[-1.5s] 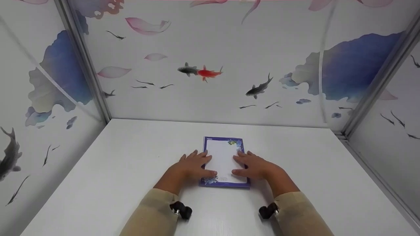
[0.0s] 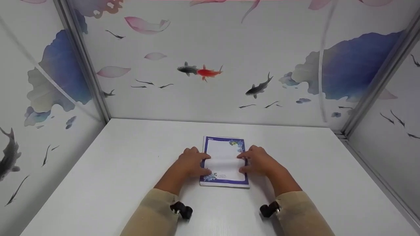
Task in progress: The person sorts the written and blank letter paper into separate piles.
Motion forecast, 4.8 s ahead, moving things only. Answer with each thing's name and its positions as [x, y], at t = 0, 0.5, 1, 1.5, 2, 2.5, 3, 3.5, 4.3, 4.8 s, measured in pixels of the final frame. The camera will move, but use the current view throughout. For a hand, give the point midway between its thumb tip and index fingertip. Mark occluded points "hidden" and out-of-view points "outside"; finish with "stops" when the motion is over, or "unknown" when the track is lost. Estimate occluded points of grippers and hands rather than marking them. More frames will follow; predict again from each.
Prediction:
purple-bordered letter paper: [224, 161] [225, 161] [225, 158] [225, 153] [238, 147] [263, 148] [282, 154] [280, 164] stops
left hand: [215, 165] [213, 159] [207, 153] [208, 152] [218, 148] [243, 150] [260, 158] [259, 163] [260, 158] [233, 145]
right hand: [240, 165] [242, 159] [248, 151] [249, 151] [262, 146] [286, 148] [303, 154] [303, 161] [300, 154] [278, 147]

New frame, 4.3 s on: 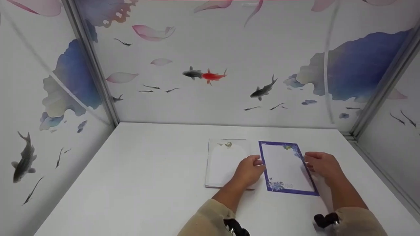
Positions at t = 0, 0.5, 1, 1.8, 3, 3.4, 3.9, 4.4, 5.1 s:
left hand: [265, 160] [238, 147] [209, 142] [222, 165] [219, 167] [219, 168] [219, 168] [217, 158] [214, 153]
right hand: [306, 156] [283, 149] [261, 146] [243, 168] [245, 171] [246, 172] [248, 170] [250, 160] [255, 154]

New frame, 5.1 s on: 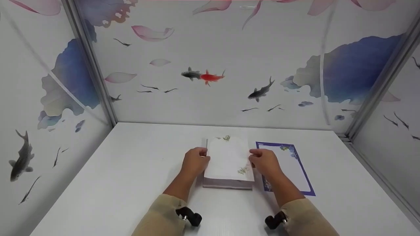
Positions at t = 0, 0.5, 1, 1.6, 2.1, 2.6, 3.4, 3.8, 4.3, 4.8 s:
blank white floral letter paper: [228, 157] [240, 149] [263, 151] [285, 158] [283, 167] stops
left hand: [211, 153] [222, 149] [243, 155] [266, 160] [267, 170] [267, 170] [249, 156] [224, 150] [208, 147] [212, 157]
right hand: [252, 154] [264, 149] [285, 152] [307, 157] [308, 166] [310, 165] [290, 149] [269, 146] [254, 144] [245, 157]

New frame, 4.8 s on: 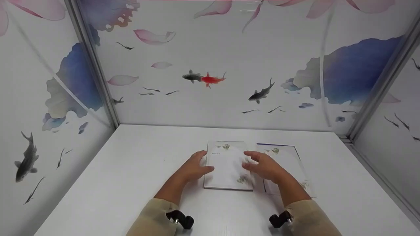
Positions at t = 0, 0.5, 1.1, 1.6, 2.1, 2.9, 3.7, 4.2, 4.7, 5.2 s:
written white floral letter paper: [228, 165] [228, 165] [228, 165] [228, 165] [227, 165] [227, 159] [199, 158] [177, 158] [174, 162] [173, 164]
left hand: [213, 159] [217, 173] [217, 173] [216, 173] [216, 173] [208, 159] [183, 156] [163, 158] [158, 162] [156, 162]
right hand: [245, 158] [243, 176] [244, 175] [246, 175] [246, 175] [249, 161] [224, 160] [204, 161] [200, 164] [199, 166]

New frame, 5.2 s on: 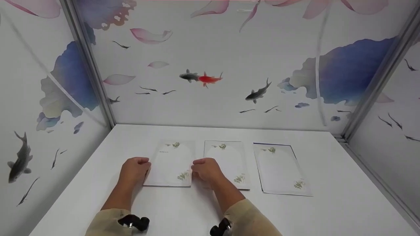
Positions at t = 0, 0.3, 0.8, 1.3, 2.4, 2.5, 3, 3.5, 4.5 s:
left hand: [153, 162] [155, 158] [175, 151] [205, 149] [218, 169] [217, 171] [217, 173] [216, 171] [216, 168]
right hand: [196, 166] [195, 164] [214, 155] [239, 153] [239, 172] [239, 174] [240, 177] [241, 173] [242, 170]

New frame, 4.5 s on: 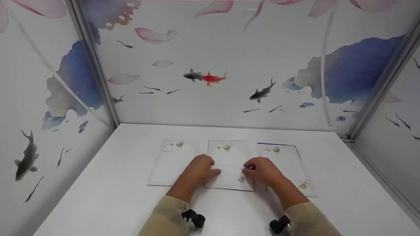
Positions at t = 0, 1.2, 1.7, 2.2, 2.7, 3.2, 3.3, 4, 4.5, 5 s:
blank white floral letter paper: [229, 165] [238, 156] [270, 158] [288, 163] [285, 170] stops
left hand: [220, 168] [220, 153] [249, 159] [267, 169] [266, 172] [267, 169] [264, 166] [226, 152] [210, 148] [218, 161]
right hand: [246, 170] [263, 155] [292, 159] [310, 164] [309, 167] [305, 162] [300, 160] [261, 151] [248, 151] [242, 162]

